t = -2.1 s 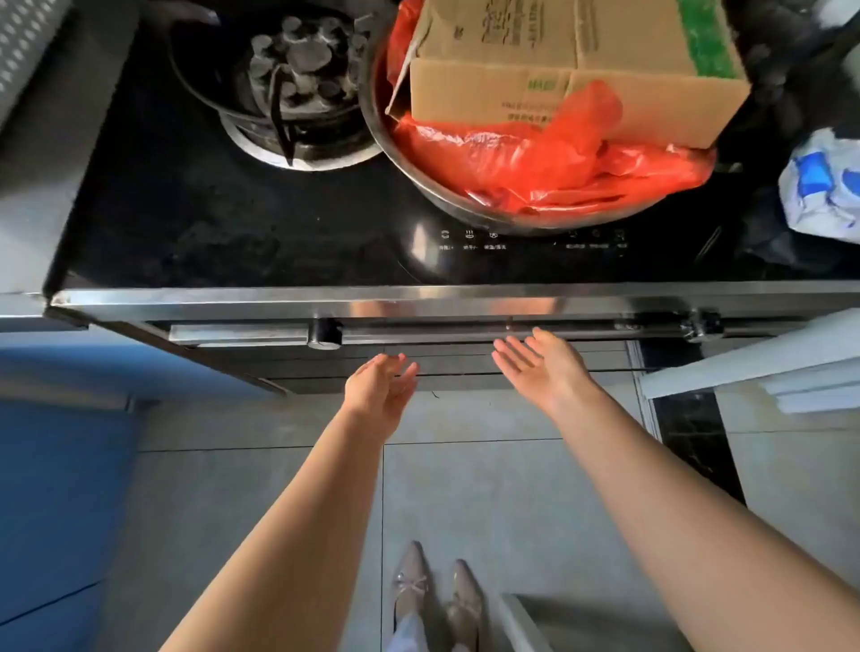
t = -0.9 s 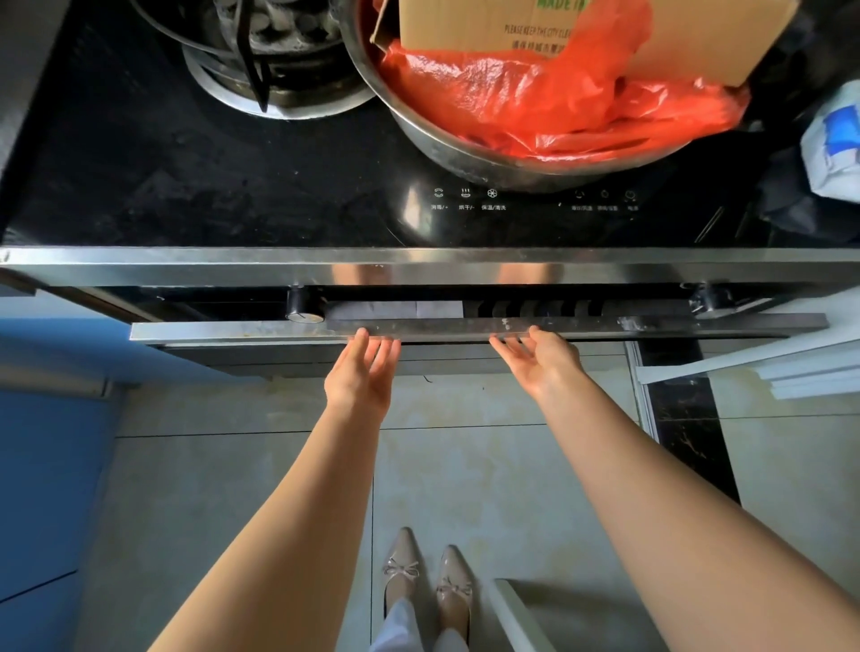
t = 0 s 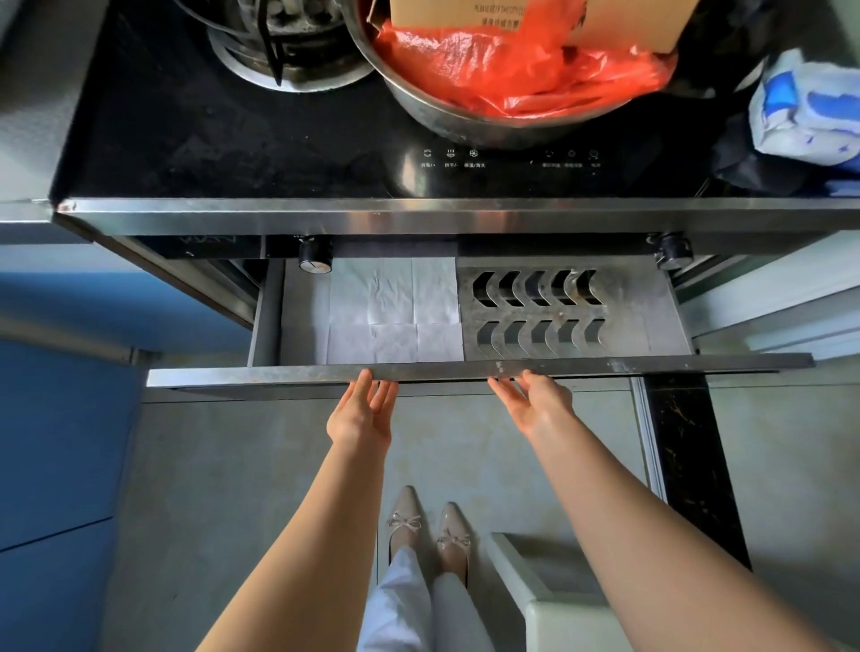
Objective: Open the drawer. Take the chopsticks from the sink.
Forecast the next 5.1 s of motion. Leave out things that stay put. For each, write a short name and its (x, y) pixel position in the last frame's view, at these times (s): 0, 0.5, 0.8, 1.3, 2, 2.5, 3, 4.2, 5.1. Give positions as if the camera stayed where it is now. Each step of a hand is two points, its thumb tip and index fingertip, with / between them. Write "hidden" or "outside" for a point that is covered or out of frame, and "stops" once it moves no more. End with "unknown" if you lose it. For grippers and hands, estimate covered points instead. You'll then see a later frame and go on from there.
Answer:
left hand: (379, 375)/(372, 381) (380, 391)/(374, 396) (378, 389)/(380, 393) (336, 422)/(337, 410) outside unknown
right hand: (514, 377)/(515, 373) (516, 394)/(518, 388) (523, 384)/(523, 382) (502, 400)/(490, 395) outside unknown

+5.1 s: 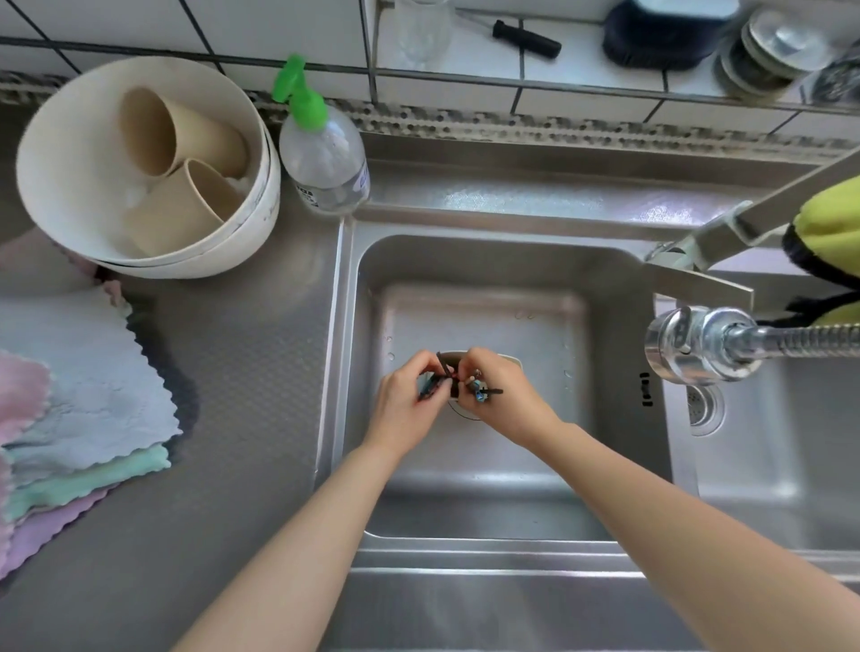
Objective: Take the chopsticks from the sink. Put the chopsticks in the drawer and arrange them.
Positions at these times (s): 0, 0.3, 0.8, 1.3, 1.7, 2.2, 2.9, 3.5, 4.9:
bunch of red and black chopsticks: (430, 384) (428, 380) (424, 378) (423, 347) (392, 364) (499, 469) outside outside outside
bunch of blue and brown chopsticks: (477, 387) (476, 385) (481, 370) (489, 348) (509, 359) (611, 475) outside outside outside
left hand: (446, 383)/(442, 378) (446, 381)/(450, 375) (445, 362)/(456, 376) (423, 316)/(455, 349) (376, 299)/(409, 362) (492, 378)/(493, 460) outside outside outside
right hand: (465, 389)/(465, 378) (459, 382)/(463, 371) (465, 367)/(463, 370) (478, 337)/(468, 346) (496, 331)/(482, 346) (599, 435)/(582, 455) outside outside outside

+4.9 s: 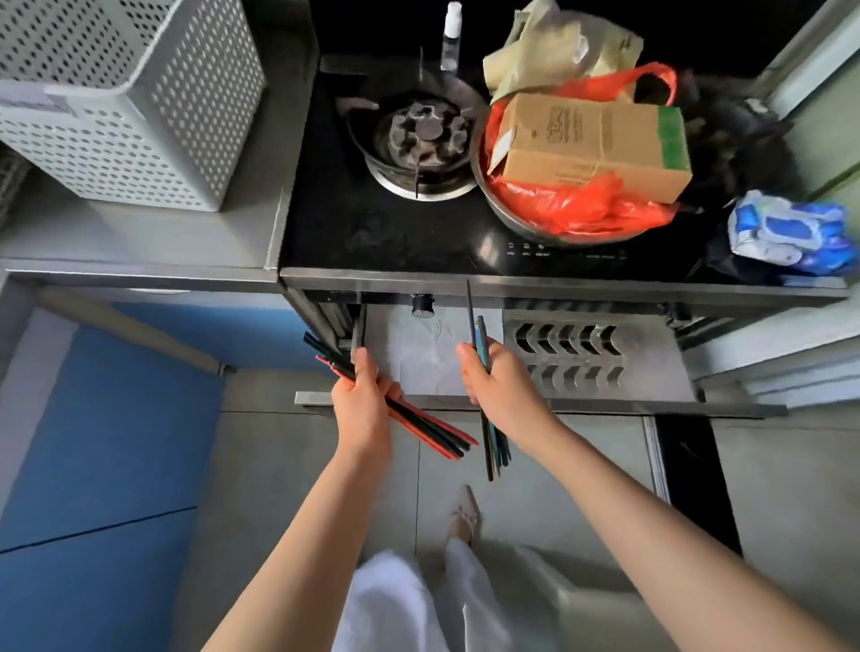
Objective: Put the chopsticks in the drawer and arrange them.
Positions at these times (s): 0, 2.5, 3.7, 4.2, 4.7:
bunch of red and black chopsticks: (392, 401) hidden hidden hidden (422, 397)
bunch of blue and brown chopsticks: (486, 397) (427, 372) (429, 387) (424, 384) (432, 381)
right hand: (456, 343)/(467, 371) (409, 378)/(419, 380) (415, 385)/(406, 382) (424, 378)/(409, 373) (438, 376)/(423, 375)

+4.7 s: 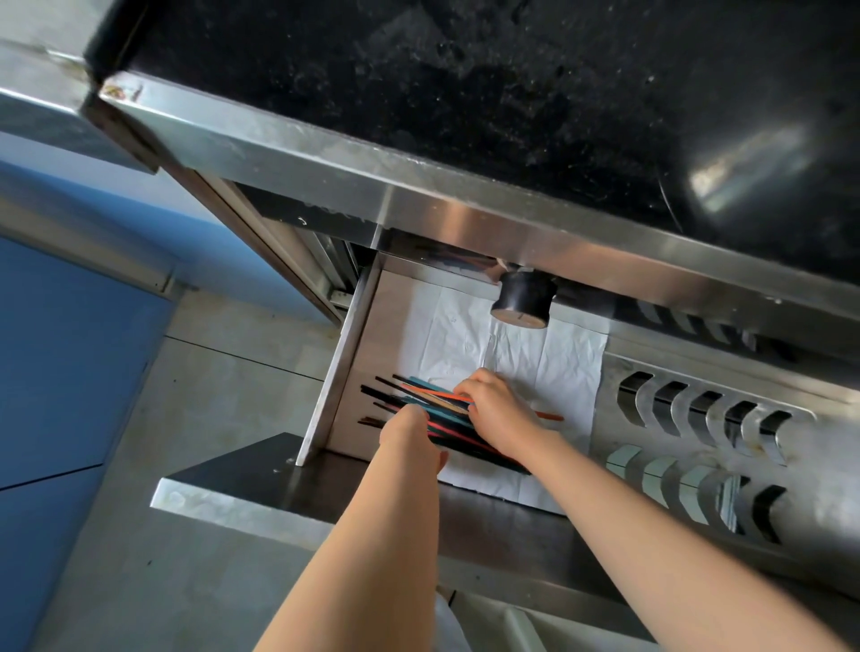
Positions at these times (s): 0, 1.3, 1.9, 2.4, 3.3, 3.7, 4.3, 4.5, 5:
stainless steel drawer: (591, 450) (580, 461) (573, 456) stops
bunch of red and black chopsticks: (443, 428) (424, 436) (424, 436) (424, 436) (425, 457) (420, 452) (419, 452) (419, 454) (431, 458)
left hand: (435, 415)/(429, 418) (337, 492)/(326, 475) (320, 495)/(329, 483) (317, 492)/(328, 483) (316, 491)/(325, 478) (313, 492)/(322, 479) (311, 493)/(316, 481) stops
right hand: (479, 403)/(455, 390) (450, 427)/(448, 386) (469, 420)/(449, 387) (453, 397)/(444, 374) (444, 439)/(422, 396) (420, 459)/(400, 405) (425, 458)/(409, 403) (438, 452)/(425, 396) (432, 441)/(414, 391)

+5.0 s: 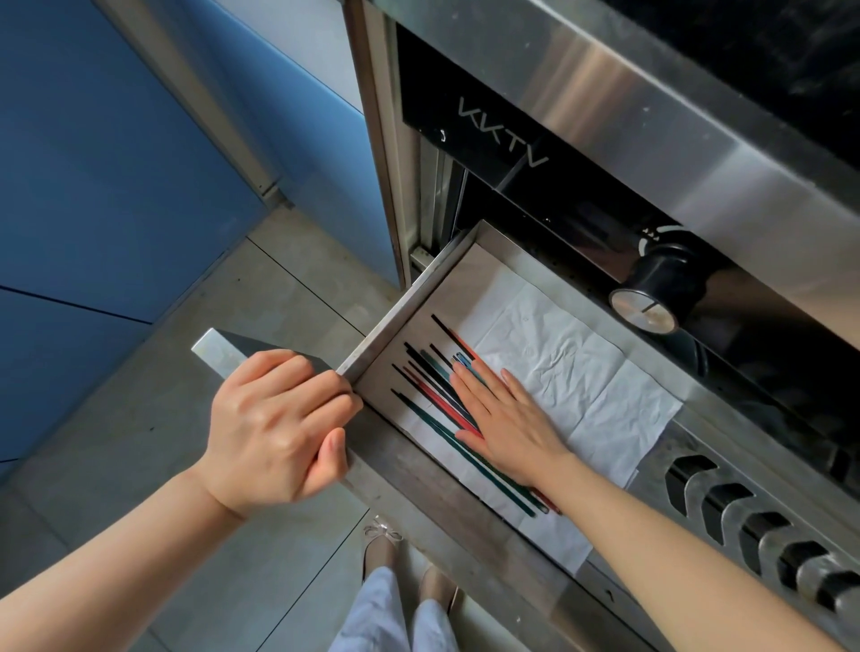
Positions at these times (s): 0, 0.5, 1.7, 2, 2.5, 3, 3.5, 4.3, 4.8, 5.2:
stainless steel drawer: (625, 495) (625, 493) (603, 503) (601, 504) (606, 503) (606, 502) (607, 504) (597, 503) (623, 504) (629, 504)
bunch of red and black chopsticks: (465, 433) (465, 432) (433, 409) (437, 409) (430, 410) (426, 410) (414, 396) (442, 417) stops
single dark chopstick: hidden hidden hidden hidden hidden hidden hidden (489, 384) (486, 373) (485, 364)
right hand: (457, 427)/(459, 371) (456, 419)/(461, 363) (413, 417)/(412, 371) (452, 462)/(440, 409) (426, 448)/(415, 397) (416, 428)/(410, 386) (406, 426)/(398, 394) (429, 360)/(420, 345) (423, 362)/(427, 356) (443, 339)/(438, 334)

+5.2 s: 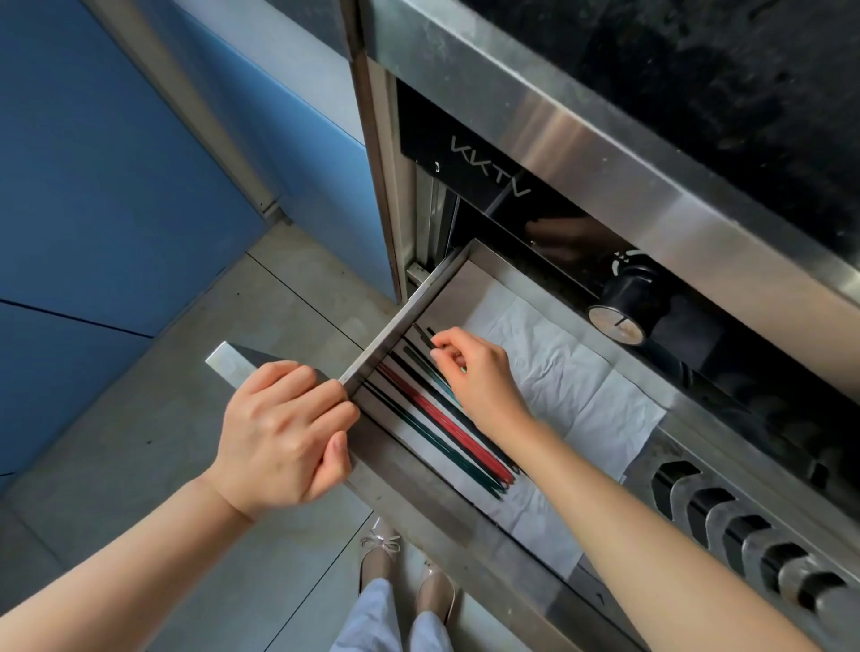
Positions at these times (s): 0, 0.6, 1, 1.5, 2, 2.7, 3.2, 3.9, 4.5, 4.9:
stainless steel drawer: (609, 500) (593, 481) (592, 478) (589, 481) (586, 481) (611, 495) (611, 496) (605, 496) (589, 486) (601, 494)
bunch of blue and brown chopsticks: (470, 397) (470, 397) (461, 379) (448, 373) stops
single dark chopstick: (477, 374) (489, 355) (502, 364) (502, 364) (502, 364) (502, 364) (502, 364) (502, 364) (502, 364) hidden
light blue chopstick: hidden hidden hidden hidden (431, 360) (472, 348) (479, 396) (465, 394) (435, 388) (435, 388)
light blue chopstick: hidden hidden hidden hidden hidden (462, 370) (462, 370) (462, 370) (448, 362) (454, 344)
right hand: (439, 351)/(434, 346) (466, 336)/(460, 321) (453, 430)/(454, 376) (434, 380)/(434, 364) (416, 356)/(426, 351) (498, 389)/(512, 391) (502, 430)/(514, 430) (501, 441)/(505, 436) (436, 349)/(439, 343) (449, 341)/(452, 331)

